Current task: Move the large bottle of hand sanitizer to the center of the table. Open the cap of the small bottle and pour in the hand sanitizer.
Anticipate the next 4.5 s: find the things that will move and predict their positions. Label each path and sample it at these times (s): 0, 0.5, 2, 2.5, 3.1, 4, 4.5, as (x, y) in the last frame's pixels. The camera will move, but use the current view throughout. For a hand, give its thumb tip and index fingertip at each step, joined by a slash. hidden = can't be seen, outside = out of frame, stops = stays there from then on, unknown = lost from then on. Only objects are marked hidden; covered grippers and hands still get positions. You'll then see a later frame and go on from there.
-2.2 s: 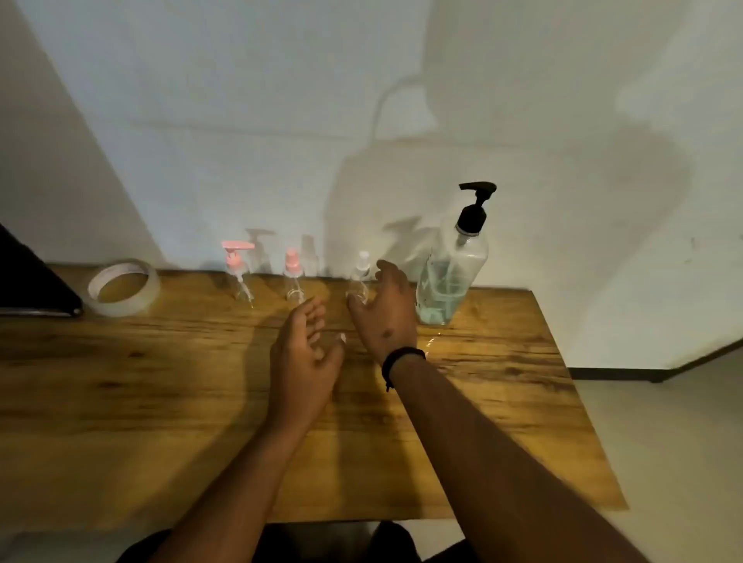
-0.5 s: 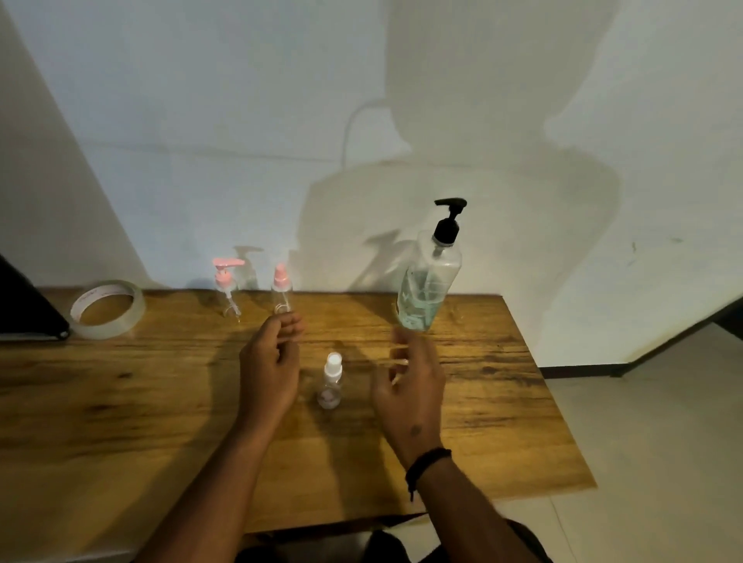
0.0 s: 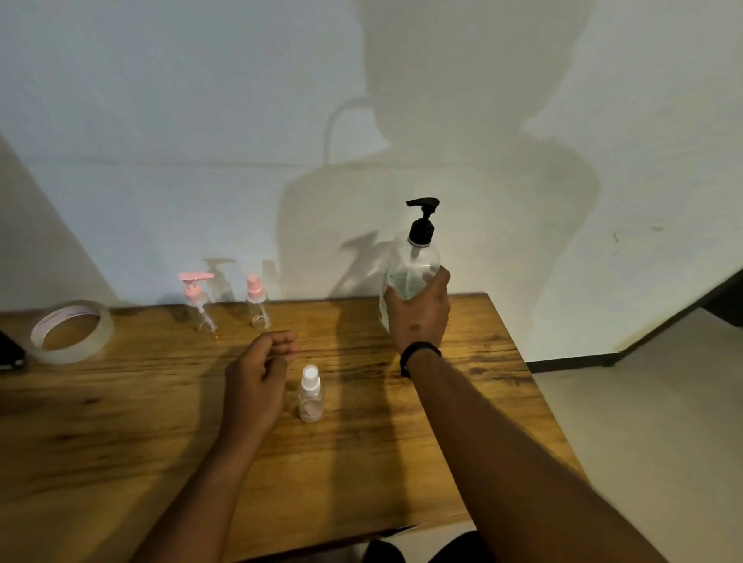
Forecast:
large sanitizer bottle with black pump: (412, 273) (411, 324) (416, 357) stops
small clear bottle: (310, 403) (310, 403) (296, 399) (302, 392) (307, 392) (309, 384) (318, 378)
white spray cap with tube: (310, 376) (310, 376) (302, 342) (298, 341) (299, 343) (227, 312) (263, 378)
left hand: (278, 355)/(294, 336) (282, 358)/(303, 341) (300, 352)/(309, 324) (320, 357)/(280, 330) (309, 362)/(299, 318) (255, 321)/(237, 304) (280, 384)/(259, 383)
right hand: (389, 285)/(427, 267) (389, 338)/(429, 314) (298, 391)/(287, 376) (292, 389)/(300, 356) (292, 388)/(308, 351) (291, 395)/(305, 370) (298, 389)/(319, 363)

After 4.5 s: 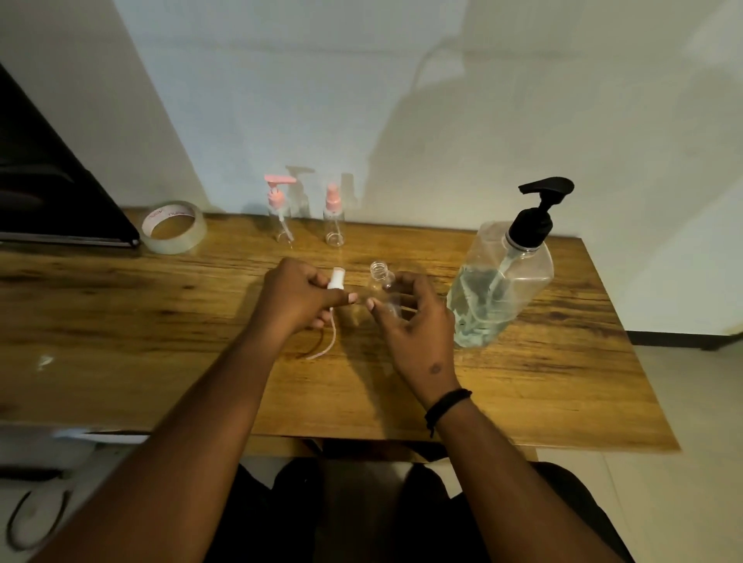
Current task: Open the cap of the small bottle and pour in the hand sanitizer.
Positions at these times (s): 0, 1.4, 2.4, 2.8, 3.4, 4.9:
large sanitizer bottle with black pump: (500, 276) (490, 278) stops
small clear bottle: (389, 293) (452, 236) (456, 232) (457, 225) stops
left hand: (351, 294)/(331, 291) (469, 261)/(451, 193) (467, 255)/(443, 201) (466, 252)/(436, 203) (456, 257)/(436, 203) (451, 255)/(424, 210)
right hand: (370, 298)/(392, 276) (577, 192)/(583, 179) (564, 193)/(534, 206) (564, 189)/(542, 185) (568, 189)/(544, 187) (563, 191)/(537, 188)

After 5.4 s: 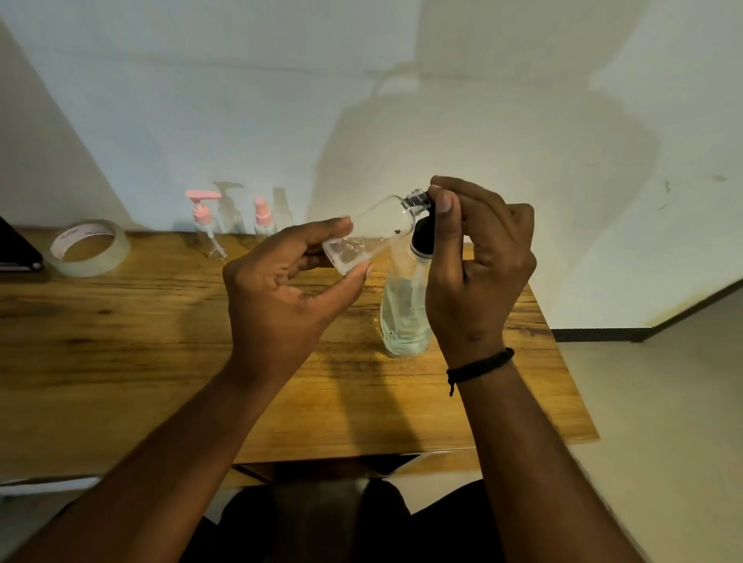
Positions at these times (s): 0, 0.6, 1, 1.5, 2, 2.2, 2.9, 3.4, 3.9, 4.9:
left hand: (357, 262)/(329, 218) (364, 262)/(340, 217) (367, 261)/(345, 215) (363, 260)/(339, 214) (363, 260)/(339, 213) (365, 263)/(341, 218) (359, 260)/(333, 215) (361, 260)/(337, 213) (358, 262)/(331, 219) (363, 269)/(328, 230)

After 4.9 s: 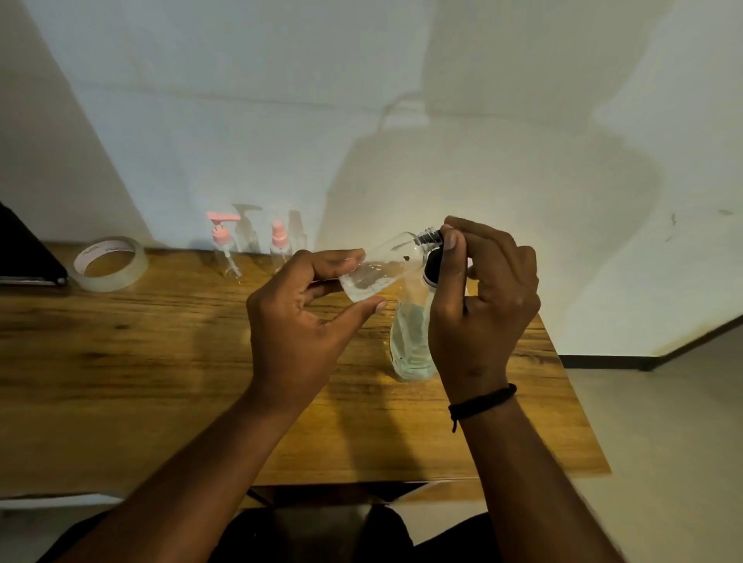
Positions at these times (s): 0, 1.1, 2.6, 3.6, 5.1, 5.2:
right hand: (463, 240)/(446, 238) (469, 244)/(455, 234) (474, 245)/(458, 232) (464, 245)/(448, 230) (477, 243)/(461, 230) (479, 240)/(462, 229)

